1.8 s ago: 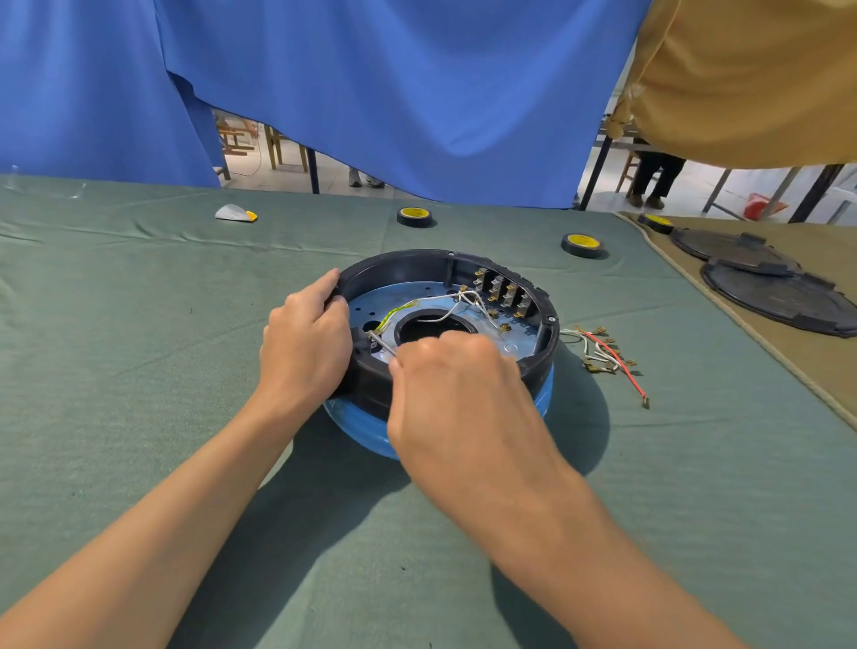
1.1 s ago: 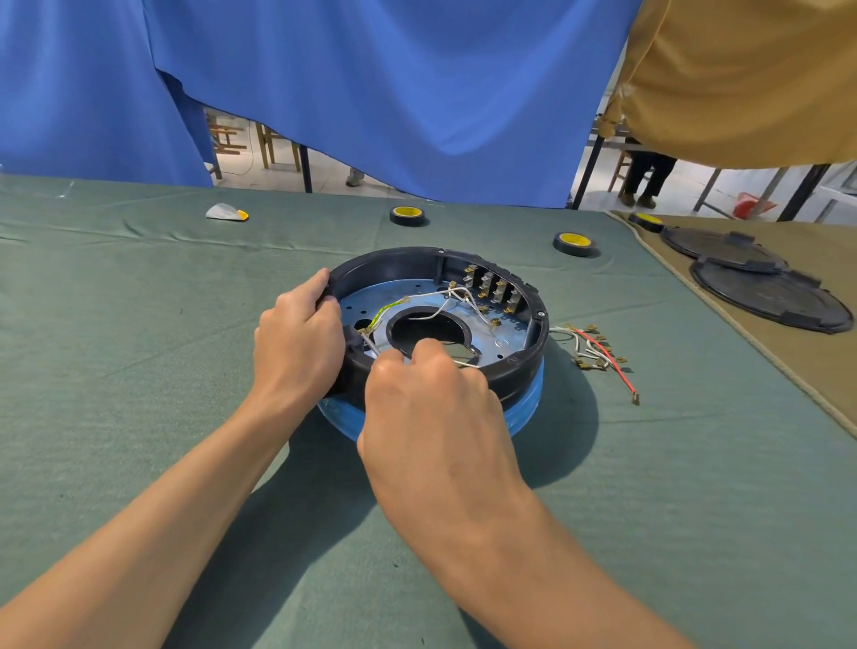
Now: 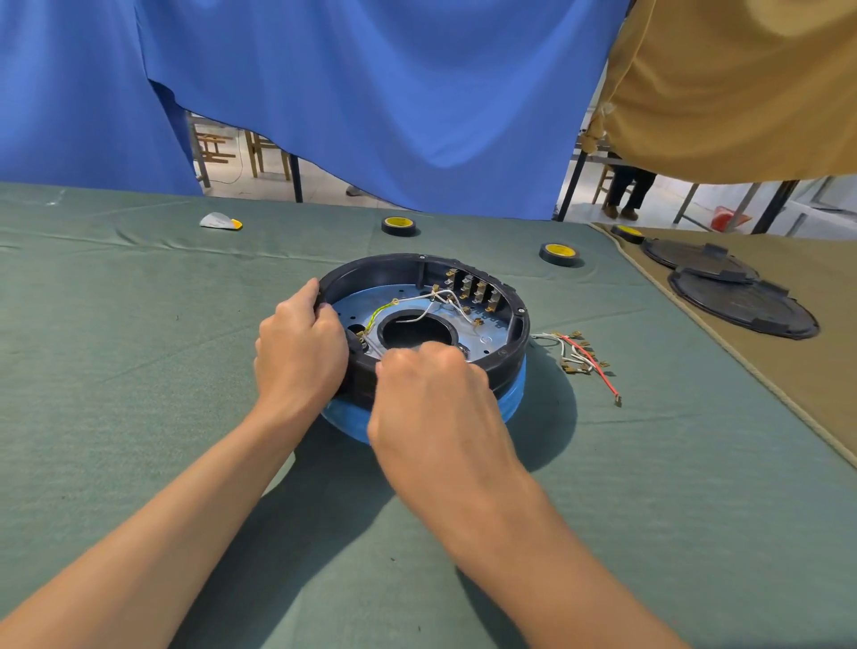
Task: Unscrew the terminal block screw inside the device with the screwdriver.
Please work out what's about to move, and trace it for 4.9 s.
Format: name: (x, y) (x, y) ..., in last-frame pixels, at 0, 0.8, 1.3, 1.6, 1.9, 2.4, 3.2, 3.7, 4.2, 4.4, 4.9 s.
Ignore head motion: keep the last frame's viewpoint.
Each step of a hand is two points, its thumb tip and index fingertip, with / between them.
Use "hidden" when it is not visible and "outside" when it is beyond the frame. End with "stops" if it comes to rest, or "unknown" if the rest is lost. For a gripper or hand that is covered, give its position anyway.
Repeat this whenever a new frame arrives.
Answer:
yellow-handled screwdriver: (372, 353) (372, 345) (381, 351) (380, 350) (382, 353) (380, 351) (385, 356) (389, 357) (380, 356) (382, 354) (391, 356)
right hand: (382, 363)/(375, 377) (376, 361)/(382, 384) (386, 369)/(418, 390) (380, 369)/(412, 388) (388, 369)/(427, 391) (393, 394)/(391, 391) (385, 366)/(398, 391) (392, 363)/(431, 395) (389, 381)/(376, 378) (390, 376)/(377, 386) (391, 363)/(423, 398)

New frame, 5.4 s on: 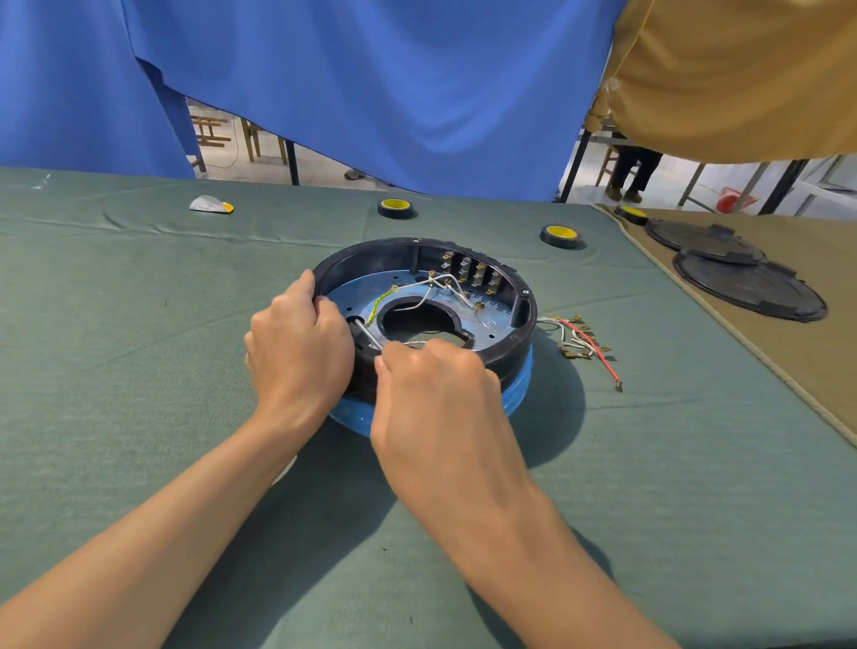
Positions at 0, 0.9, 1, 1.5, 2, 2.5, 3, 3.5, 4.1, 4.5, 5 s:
round black and blue device housing: (423, 337) (422, 338) (422, 338) (424, 337) (428, 375) (433, 373) (433, 372) (431, 372) (437, 376) (440, 355) (443, 358)
yellow-handled screwdriver: (372, 340) (390, 342) (390, 341) (394, 332) (417, 324) (397, 336) (397, 334) (367, 331) (362, 330) (407, 328) (391, 348)
left hand: (307, 300)/(320, 308) (308, 300)/(319, 316) (308, 300)/(318, 316) (318, 300)/(327, 314) (344, 283)/(357, 244) (352, 278)/(378, 279) (350, 303)/(364, 311) (349, 301)/(358, 317) (346, 295)/(364, 311) (334, 291)/(361, 306) (341, 292)/(364, 267)
right hand: (382, 374)/(386, 396) (397, 348)/(446, 390) (395, 344)/(447, 387) (394, 340)/(405, 364) (417, 318)/(407, 339) (389, 328)/(402, 344) (396, 325)/(407, 356) (374, 333)/(395, 354) (370, 342)/(390, 368) (415, 321)/(442, 360) (391, 356)/(424, 379)

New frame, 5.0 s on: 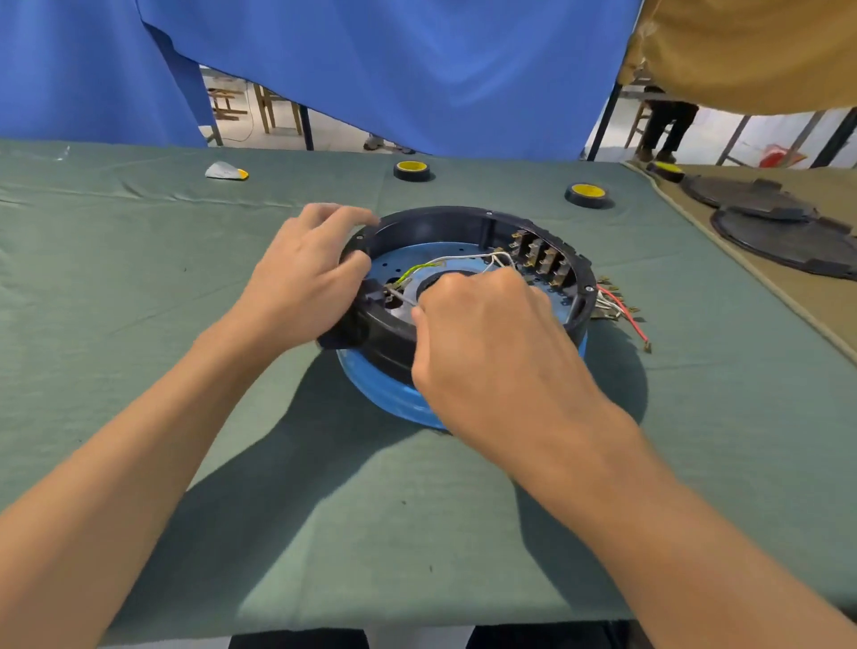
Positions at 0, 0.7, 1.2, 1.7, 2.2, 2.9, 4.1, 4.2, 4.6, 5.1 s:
yellow-handled screwdriver: (407, 301) (431, 295) (431, 295) (444, 294) (434, 303) (437, 303) (434, 315) (437, 317) (454, 323) (456, 324)
left hand: (356, 250)/(379, 225) (367, 266)/(397, 244) (366, 268)/(392, 239) (364, 270)/(386, 241) (366, 270)/(388, 241) (367, 271)/(390, 238) (367, 285)/(383, 289) (366, 281)/(379, 276) (368, 283)/(381, 283) (373, 283)/(389, 271)
right hand: (408, 311)/(442, 331) (442, 288)/(493, 328) (439, 289)/(490, 322) (458, 288)/(512, 324) (445, 299)/(497, 331) (445, 301)/(498, 323) (474, 389)/(456, 398) (470, 355)/(466, 371) (466, 326)/(523, 371) (461, 329)/(522, 374)

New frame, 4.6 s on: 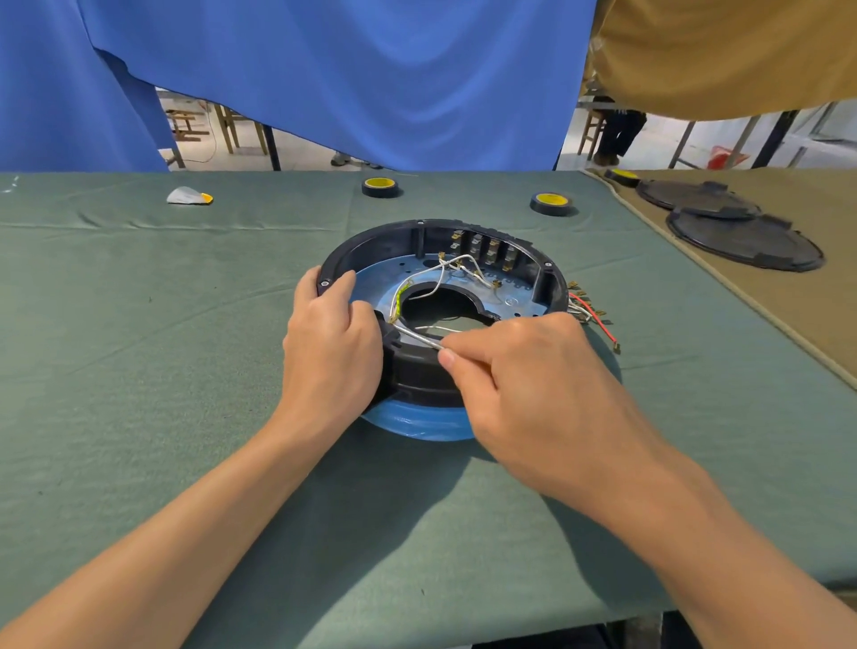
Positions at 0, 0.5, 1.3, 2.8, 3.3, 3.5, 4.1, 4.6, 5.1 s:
yellow-handled screwdriver: (430, 341) (431, 343) (426, 340) (407, 286) (578, 227) (587, 281) (446, 308) (516, 217) (444, 305)
short yellow-green wire: (399, 294) (399, 294) (399, 294) hidden (559, 237) (574, 290) (582, 310) stops
loose white wire: (439, 329) (439, 329) (439, 329) (439, 329) (439, 329) (439, 329) (441, 333) (481, 324) (445, 340)
left hand: (342, 304)/(355, 303) (347, 304)/(363, 290) (342, 305)/(361, 307) (337, 290)/(377, 266) (339, 290)/(352, 222) (345, 286)/(359, 238) (342, 275)/(368, 232) (340, 272)/(351, 228) (330, 288)/(324, 213)
right hand: (442, 343)/(499, 385) (437, 346)/(499, 388) (432, 352)/(483, 389) (425, 292)/(425, 279) (557, 247)/(585, 268) (559, 295)/(610, 307) (435, 349)/(460, 338) (491, 258)/(506, 263) (452, 346)/(471, 328)

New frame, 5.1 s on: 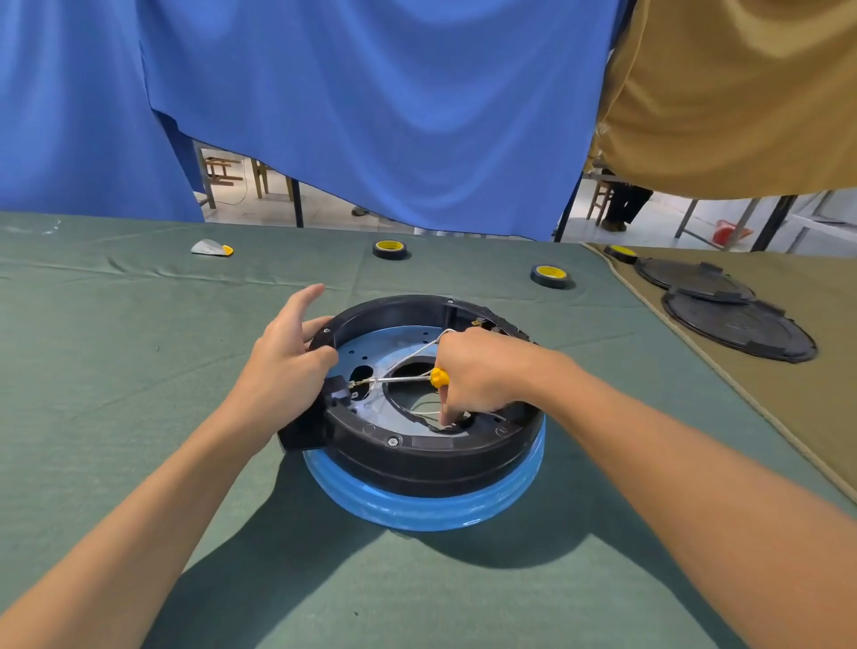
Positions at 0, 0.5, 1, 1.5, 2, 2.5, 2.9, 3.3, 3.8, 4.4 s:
round black and blue device housing: (426, 409) (415, 411) (423, 410) (427, 406) (426, 405) (429, 404) (431, 405) (432, 407) (417, 375) (417, 402)
yellow-handled screwdriver: (434, 377) (514, 284) (578, 353) (406, 390) (394, 393) (387, 393) (385, 395) (503, 360) (509, 321) (502, 317)
loose white wire: (431, 413) (472, 309) (563, 377) (567, 389) (567, 389) (567, 389) (567, 389) hidden hidden hidden
left hand: (326, 354)/(328, 284) (316, 349)/(314, 280) (326, 348)/(331, 293) (335, 339)/(355, 315) (332, 339)/(347, 308) (332, 341)/(347, 307) (326, 340)/(345, 308) (341, 369)/(360, 329) (373, 328)/(361, 359) (385, 370)/(396, 366)
right hand: (438, 419)/(458, 402) (490, 323)/(532, 317) (546, 354)/(582, 365) (397, 381)/(426, 421) (390, 381)/(443, 421) (390, 384)/(437, 408) (392, 397)/(433, 417) (490, 356)/(492, 346) (495, 324)/(511, 335) (491, 336)/(509, 339)

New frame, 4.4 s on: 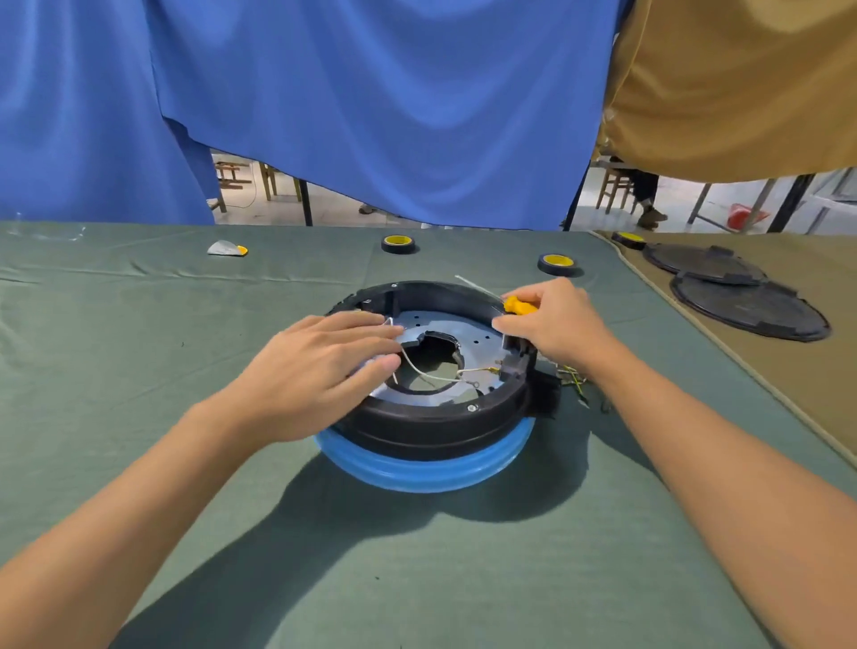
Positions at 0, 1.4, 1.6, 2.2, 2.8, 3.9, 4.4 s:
round black and blue device housing: (428, 385) (437, 369) stops
yellow-handled screwdriver: (509, 302) (522, 337) (525, 335) (533, 333) (525, 339) stops
left hand: (397, 352)/(407, 351) (380, 339)/(374, 341) (373, 343)/(396, 331) (372, 344)/(391, 343) (376, 340)/(399, 321) (372, 341)/(392, 314) (378, 346)/(394, 323)
right hand: (499, 321)/(517, 324) (542, 346)/(560, 368) (549, 340)/(569, 366) (559, 332)/(578, 367) (549, 333)/(542, 346) (558, 340)/(575, 363) (557, 333)/(577, 364)

